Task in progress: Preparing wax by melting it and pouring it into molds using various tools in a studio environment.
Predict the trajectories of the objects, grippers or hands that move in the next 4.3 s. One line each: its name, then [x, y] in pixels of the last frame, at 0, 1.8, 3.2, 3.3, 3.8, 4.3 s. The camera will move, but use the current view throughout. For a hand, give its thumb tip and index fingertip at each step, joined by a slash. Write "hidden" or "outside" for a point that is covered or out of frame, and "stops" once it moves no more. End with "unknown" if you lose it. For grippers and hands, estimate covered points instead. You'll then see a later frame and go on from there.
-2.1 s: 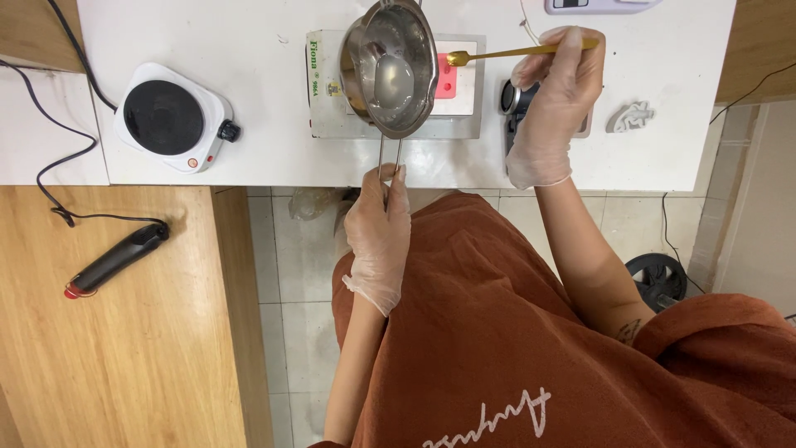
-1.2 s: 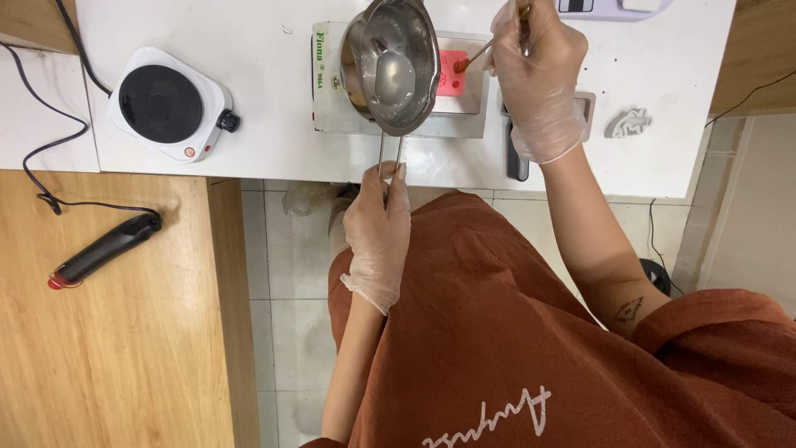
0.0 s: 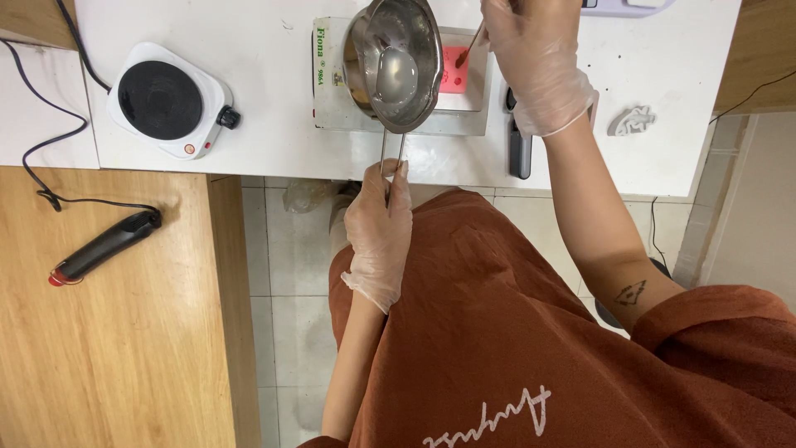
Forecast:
long gold spoon: [479, 34] [468, 27] [516, 14] [528, 14] [529, 33] [468, 73]
right hand: outside/[493, 15] [488, 5]/[487, 13] outside outside [594, 0]/[561, 25] [513, 46]/[496, 59]

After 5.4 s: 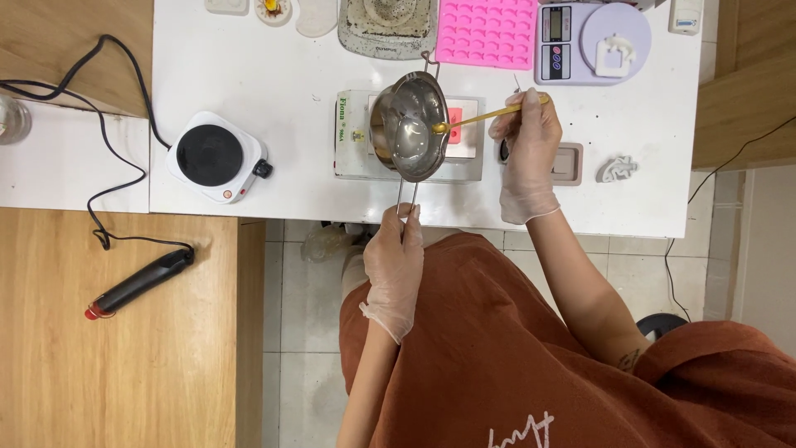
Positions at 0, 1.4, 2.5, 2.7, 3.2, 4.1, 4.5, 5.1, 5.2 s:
steel melting pot with wire handle: [409, 127] [407, 125] [402, 128] [388, 134] [328, 174] [277, 202] [289, 186] [328, 177] [329, 176]
long gold spoon: [490, 115] [510, 106] [470, 127] [445, 150] [372, 203] [304, 207] [298, 199] [356, 192] [368, 192]
left hand: [416, 214]/[410, 210] [414, 213]/[408, 211] [412, 211]/[412, 213] [402, 214]/[405, 213] [363, 243]/[365, 244] [332, 254]/[339, 255] [344, 251]/[345, 251] [366, 252]/[361, 251] [367, 251]/[363, 251]
right hand: [534, 92]/[513, 106] [552, 88]/[533, 101] [516, 104]/[494, 116] [482, 134]/[463, 142] [402, 218]/[390, 205] [388, 234]/[374, 205] [369, 231]/[346, 198] [402, 208]/[394, 194] [405, 199]/[397, 187]

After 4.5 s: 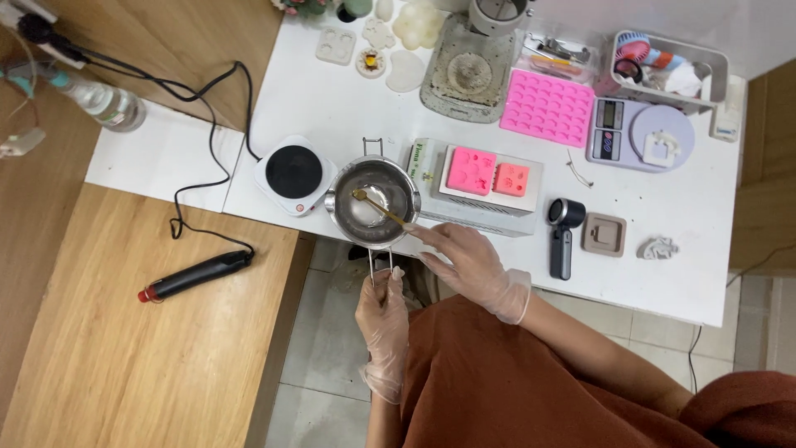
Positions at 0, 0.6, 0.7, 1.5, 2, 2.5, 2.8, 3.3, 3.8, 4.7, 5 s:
steel melting pot with wire handle: [373, 203] [402, 204] [404, 203] [308, 164] [283, 161] [291, 153] stops
long gold spoon: [386, 212] [429, 219] [438, 221] [328, 162] [301, 157] [308, 149] stops
black heat gun with red nozzle: [195, 275] [195, 275] [195, 275] [195, 275] [195, 275] [195, 275] [184, 271] [189, 285] [163, 320] [169, 216] [181, 147]
left hand: [396, 274]/[395, 275] [415, 278]/[410, 278] [416, 277]/[411, 278] [341, 216]/[347, 221] [322, 204]/[323, 207] [265, 232]/[274, 233] [210, 274]/[193, 249] [192, 278]/[178, 271] [134, 322]/[156, 292] [121, 173]/[138, 181] [159, 105]/[166, 114]
right hand: [426, 257]/[414, 223] [459, 241]/[454, 228] [462, 234]/[456, 222] [455, 242]/[444, 229] [447, 251]/[433, 245] [432, 257]/[420, 252] [430, 256]/[418, 251] [415, 260]/[402, 258] [400, 288]/[386, 283] [445, 277]/[428, 271] [451, 273]/[435, 270]

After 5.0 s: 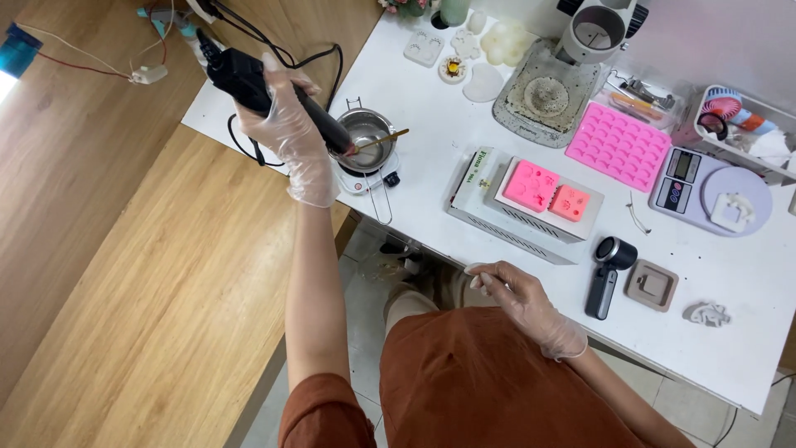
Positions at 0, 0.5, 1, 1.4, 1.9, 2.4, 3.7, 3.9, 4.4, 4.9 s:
black heat gun with red nozzle: [280, 102] [301, 97] [305, 90] [310, 91] [313, 81] [309, 71] [329, 74] stops
left hand: [274, 62]/[274, 72] [309, 60]/[293, 58] [313, 54]/[297, 50] [315, 49]/[307, 54] [328, 47]/[319, 49] [337, 44]/[318, 46] [363, 60]/[350, 60] stops

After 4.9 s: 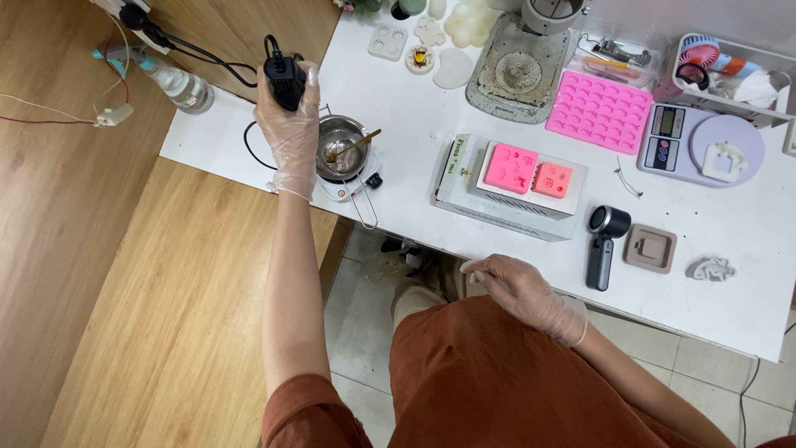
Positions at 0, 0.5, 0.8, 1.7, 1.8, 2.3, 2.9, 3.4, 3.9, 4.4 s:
black heat gun with red nozzle: [289, 87] [271, 114] [272, 118] [269, 119] [268, 119] [268, 117] [272, 117] [271, 116] [275, 106] [286, 72]
left hand: [318, 69]/[304, 70] [239, 81]/[243, 79] [231, 89]/[243, 90] [228, 89]/[240, 91] [229, 90]/[239, 91] [225, 89]/[237, 89] [230, 92]/[239, 89] [234, 86]/[240, 82] [264, 76]/[264, 72] [316, 75]/[273, 39]
right hand: [479, 278]/[469, 270] [480, 278]/[469, 271] [478, 279]/[469, 272] [477, 280]/[468, 272] [478, 280]/[468, 272] [478, 280]/[468, 273] [472, 279]/[462, 271] [441, 205]/[428, 195] [351, 123]/[343, 92] [290, 114]/[287, 58]

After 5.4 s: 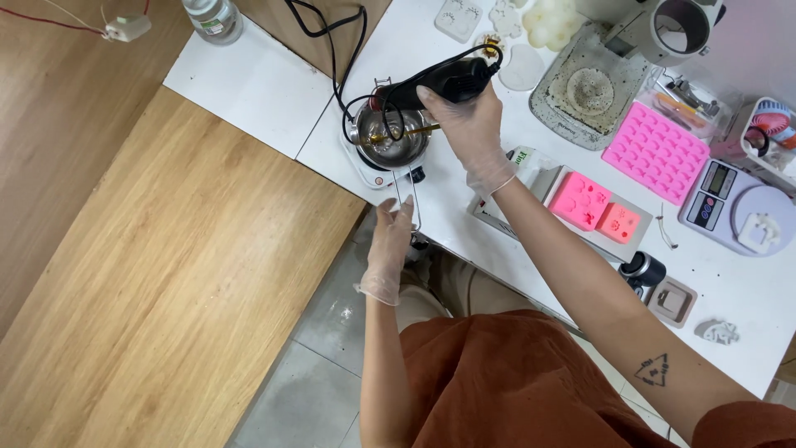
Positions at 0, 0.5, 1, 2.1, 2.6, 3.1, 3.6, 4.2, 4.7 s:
steel melting pot with wire handle: [391, 134] [389, 134] [398, 138] stops
long gold spoon: [404, 133] [405, 137] [414, 139] stops
black heat gun with red nozzle: [432, 87] [364, 33] [338, 47] [341, 58] [340, 61] [337, 66] [336, 61] [350, 50] [395, 53]
left hand: [407, 199]/[391, 200] [413, 210]/[420, 211] [418, 207]/[428, 226] [420, 207]/[430, 226] [421, 207]/[430, 226] stops
right hand: [424, 90]/[444, 77] outside [295, 6]/[321, 16] [296, 20]/[313, 19] [297, 32]/[312, 20] [298, 36]/[319, 22] [298, 37]/[321, 21] [317, 25]/[337, 11] [378, 43]/[401, 20]

